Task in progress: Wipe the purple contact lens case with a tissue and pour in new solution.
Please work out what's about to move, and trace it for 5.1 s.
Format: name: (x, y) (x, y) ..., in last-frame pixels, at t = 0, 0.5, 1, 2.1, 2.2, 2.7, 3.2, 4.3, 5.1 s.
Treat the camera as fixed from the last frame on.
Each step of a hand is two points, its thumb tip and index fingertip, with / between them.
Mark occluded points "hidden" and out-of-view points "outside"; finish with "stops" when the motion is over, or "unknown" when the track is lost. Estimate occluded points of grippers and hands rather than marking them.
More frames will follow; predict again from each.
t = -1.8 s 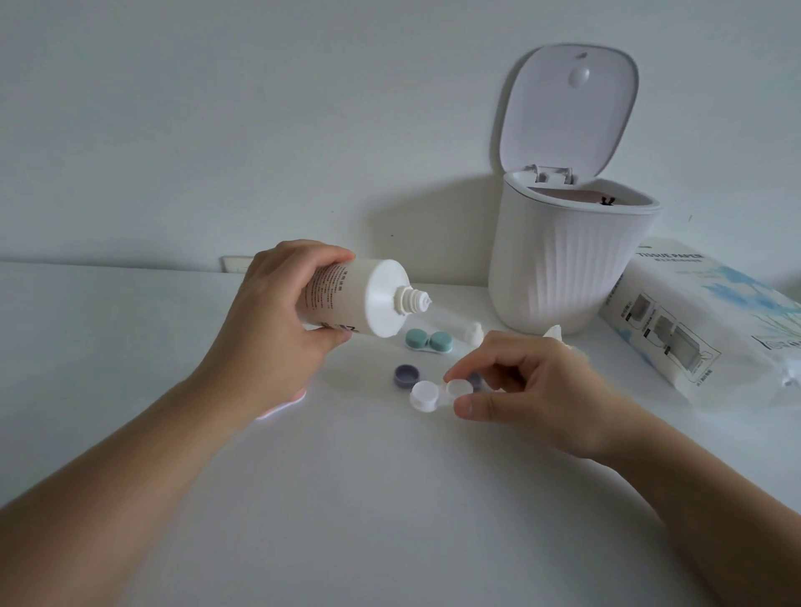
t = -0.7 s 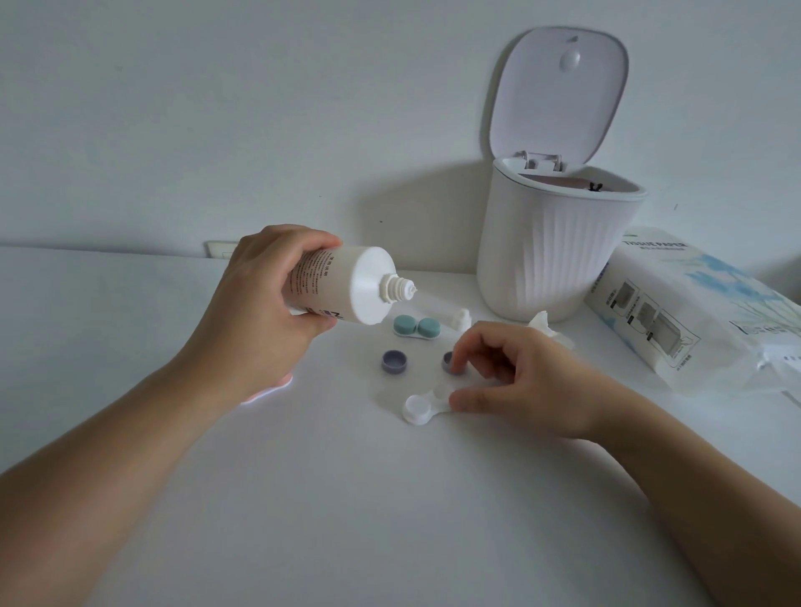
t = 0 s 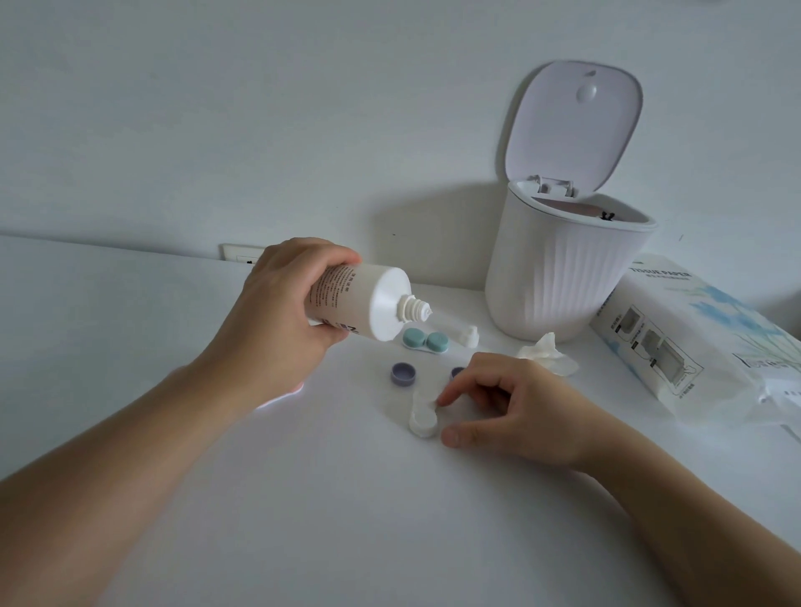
white contact lens solution bottle: (349, 299) (349, 300) (349, 306) (353, 318) (354, 318) (354, 314) (354, 314) (353, 306) (337, 272)
white base of purple lens case: (424, 413) (409, 412) (410, 411) (438, 384) (439, 384) (436, 385) (435, 385) (441, 377) (450, 369)
left hand: (337, 328)/(351, 261) (339, 331)/(354, 263) (339, 335)/(355, 268) (329, 340)/(367, 288) (326, 338)/(366, 288) (316, 326)/(363, 286) (316, 326)/(363, 285) (337, 327)/(362, 272) (363, 295)/(328, 245)
right hand: (440, 436)/(441, 403) (418, 452)/(410, 405) (417, 433)/(421, 411) (447, 402)/(447, 386) (447, 401)/(448, 387) (446, 402)/(448, 391) (444, 402)/(447, 390) (450, 392)/(452, 383) (458, 379)/(456, 369)

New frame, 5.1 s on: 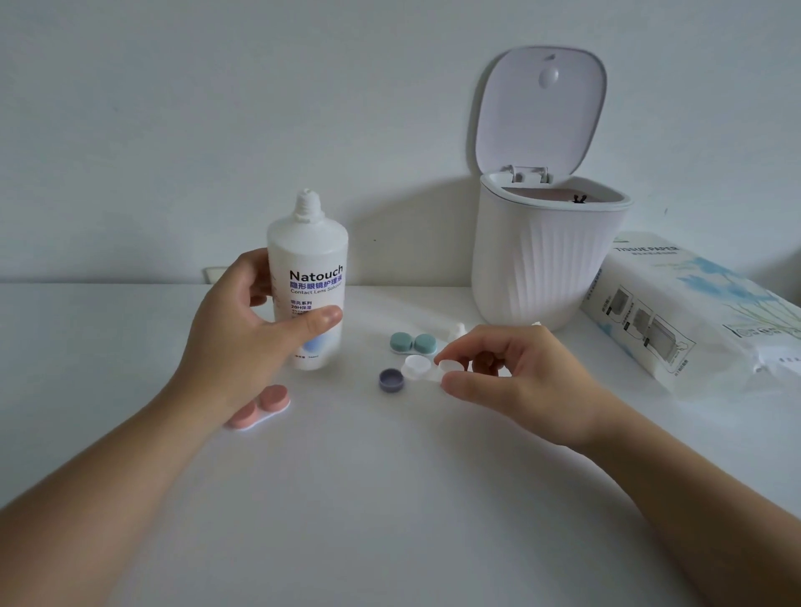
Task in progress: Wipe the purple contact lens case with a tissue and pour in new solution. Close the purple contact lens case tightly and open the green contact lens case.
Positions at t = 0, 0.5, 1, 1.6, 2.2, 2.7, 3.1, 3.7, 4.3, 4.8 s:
white base of purple lens case: (433, 372) (432, 374) (432, 375) (424, 386) (417, 390) stops
purple lens case cap: hidden hidden hidden hidden (449, 377) (452, 375) (461, 343) (435, 370) (431, 385) (429, 379)
left hand: (338, 306)/(299, 260) (334, 302)/(298, 262) (369, 337)/(312, 242) (425, 410)/(420, 361) (414, 404)/(413, 379) (415, 402)/(417, 378) (416, 400)/(415, 374) stops
right hand: (442, 380)/(438, 371) (444, 384)/(438, 373) (443, 385)/(437, 371) (438, 396)/(430, 381) (462, 344)/(459, 341) (439, 382)/(446, 377) (454, 357)/(460, 344) (439, 381)/(423, 337) (431, 401)/(419, 379) (430, 396)/(418, 356)

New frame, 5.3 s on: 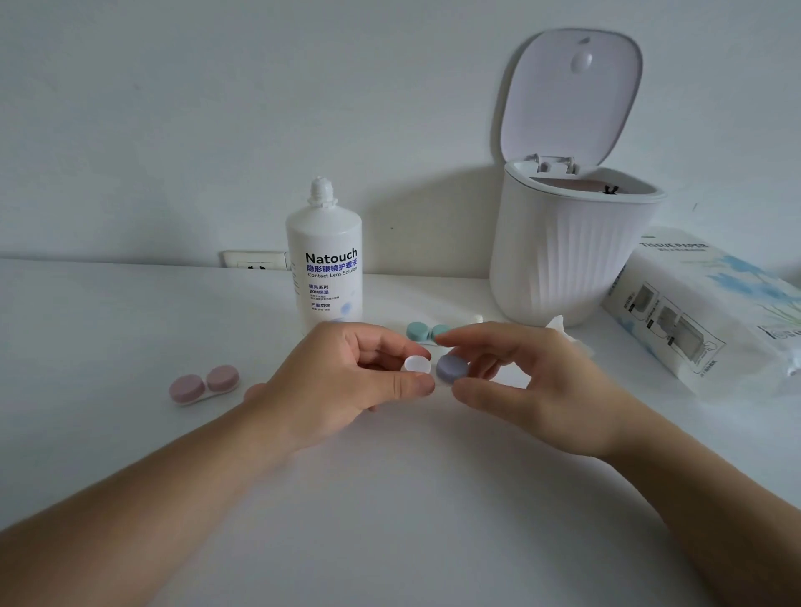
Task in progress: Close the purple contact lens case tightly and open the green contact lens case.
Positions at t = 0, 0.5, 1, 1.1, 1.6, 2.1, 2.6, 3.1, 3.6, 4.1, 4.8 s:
purple lens case cap: (452, 367) (451, 366) (451, 366) (452, 366) (452, 366) (455, 369) (454, 369) (453, 373) (467, 362) stops
purple lens case cap: hidden hidden hidden hidden hidden hidden hidden hidden (407, 370) (404, 368) (388, 328)
left hand: (433, 382)/(434, 356) (438, 384)/(434, 356) (443, 384)/(435, 357) (441, 383)/(434, 357) (440, 384)/(435, 358) (436, 386)/(435, 359) (444, 386)/(436, 361) (433, 397)/(431, 372) (415, 399)/(436, 361) (421, 379)/(434, 373) (423, 342)/(393, 330)
right hand: (445, 387)/(435, 345) (456, 381)/(443, 345) (456, 383)/(448, 358) (444, 390)/(451, 354) (450, 386)/(440, 330) (444, 385)/(450, 366) (444, 395)/(447, 361) (446, 390)/(439, 372) (458, 379)/(454, 361) (457, 383)/(457, 372) (463, 380)/(458, 368)

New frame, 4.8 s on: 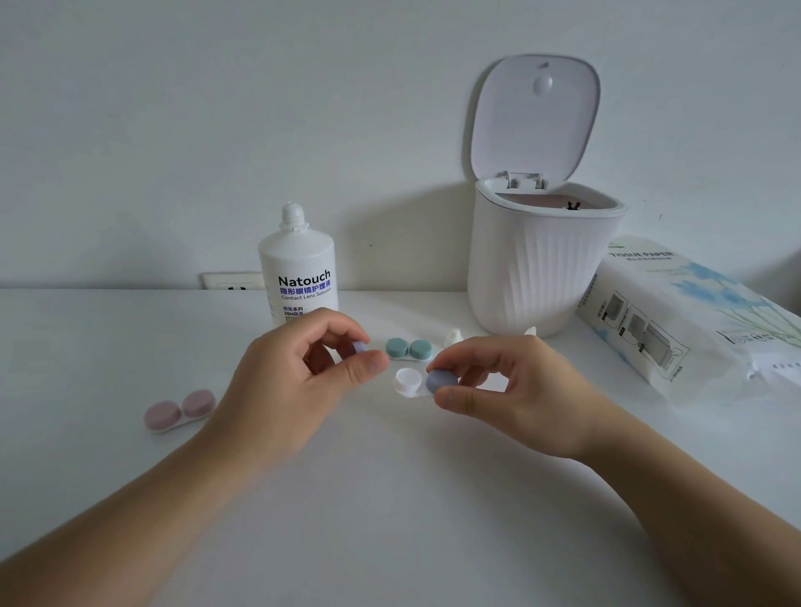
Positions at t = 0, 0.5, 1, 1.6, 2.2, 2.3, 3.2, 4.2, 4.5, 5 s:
white base of purple lens case: (424, 386) (418, 392) (417, 392) (420, 390) (418, 392) (418, 391) (415, 393) (413, 398) (410, 408) (394, 421)
purple lens case cap: (442, 380) (435, 387) (433, 387) (436, 384) (434, 386) (434, 386) (433, 387) (430, 393) (428, 402) (410, 422)
purple lens case cap: (360, 348) (391, 371) (400, 383) (402, 382) (401, 384) (400, 384) (398, 385) (395, 391) (394, 400) (376, 407)
left hand: (395, 361)/(366, 349) (408, 394)/(392, 363) (420, 404)/(404, 366) (382, 392)/(412, 354) (419, 405)/(420, 355) (421, 414)/(411, 349) (413, 407)/(393, 371) (409, 410)/(394, 393) (410, 420)/(395, 408) (392, 425)/(387, 410)
right hand: (438, 395)/(432, 384) (432, 401)/(426, 387) (429, 403)/(421, 387) (431, 401)/(425, 383) (430, 401)/(423, 385) (431, 401)/(423, 385) (428, 403)/(420, 387) (427, 409)/(419, 393) (425, 419)/(418, 400) (431, 381)/(429, 371)

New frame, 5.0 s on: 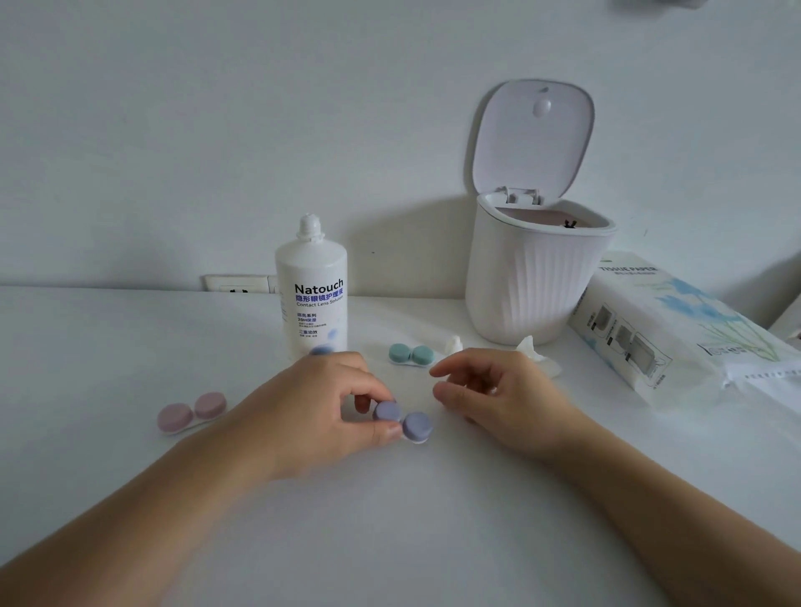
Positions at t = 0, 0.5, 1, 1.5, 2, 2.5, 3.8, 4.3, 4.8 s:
white base of purple lens case: (403, 424) (382, 430) (375, 426) (335, 404) hidden hidden hidden hidden hidden
purple lens case cap: (418, 426) (397, 427) (386, 419) (342, 398) hidden hidden hidden hidden hidden
purple lens case cap: (387, 411) (368, 420) (362, 423) (326, 405) hidden hidden hidden hidden hidden
white base of green lens case: (411, 362) (411, 362) (427, 380) (432, 401) (426, 428) (428, 445) stops
green lens case cap: (422, 354) (422, 354) (439, 372) (446, 395) (441, 419) (442, 434) stops
green lens case cap: (399, 353) (399, 353) (415, 370) (422, 389) (413, 420) (415, 437) stops
left hand: (403, 428)/(395, 413) (380, 423)/(368, 406) (403, 426)/(398, 417) (358, 396)/(342, 390) (432, 443)/(416, 411) (429, 457)/(410, 436) stops
right hand: (436, 386)/(433, 376) (415, 356)/(423, 343) (435, 375)/(443, 373) (441, 404)/(457, 401) (437, 436)/(444, 419) (430, 451)/(444, 432) (439, 451)/(422, 425) (435, 445)/(437, 433) (442, 454)/(418, 422)

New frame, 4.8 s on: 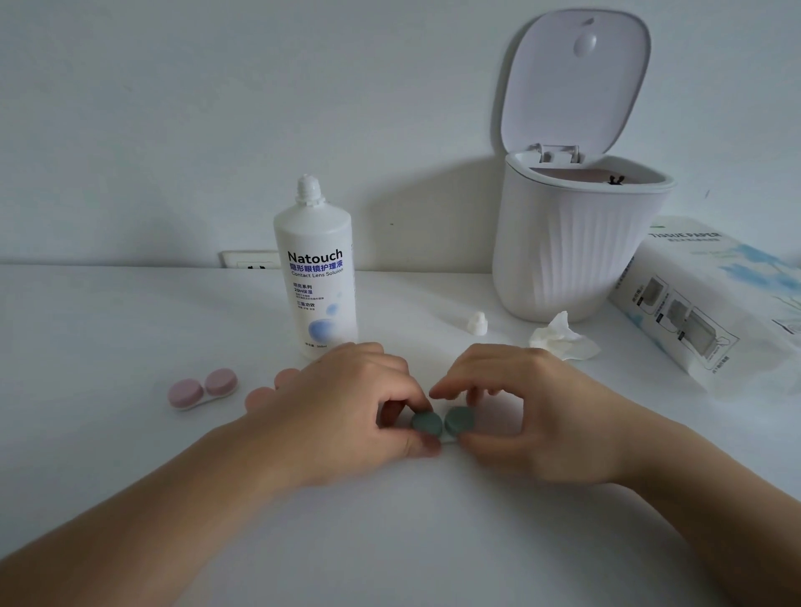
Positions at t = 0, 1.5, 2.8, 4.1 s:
green lens case cap: (459, 419) hidden (488, 364) hidden
left hand: (444, 448)/(421, 423) (441, 445)/(425, 410) (445, 424)/(424, 415) (465, 446)/(452, 382)
right hand: (459, 440)/(434, 404) (462, 437)/(454, 407) (455, 438)/(465, 425) (454, 437)/(459, 422)

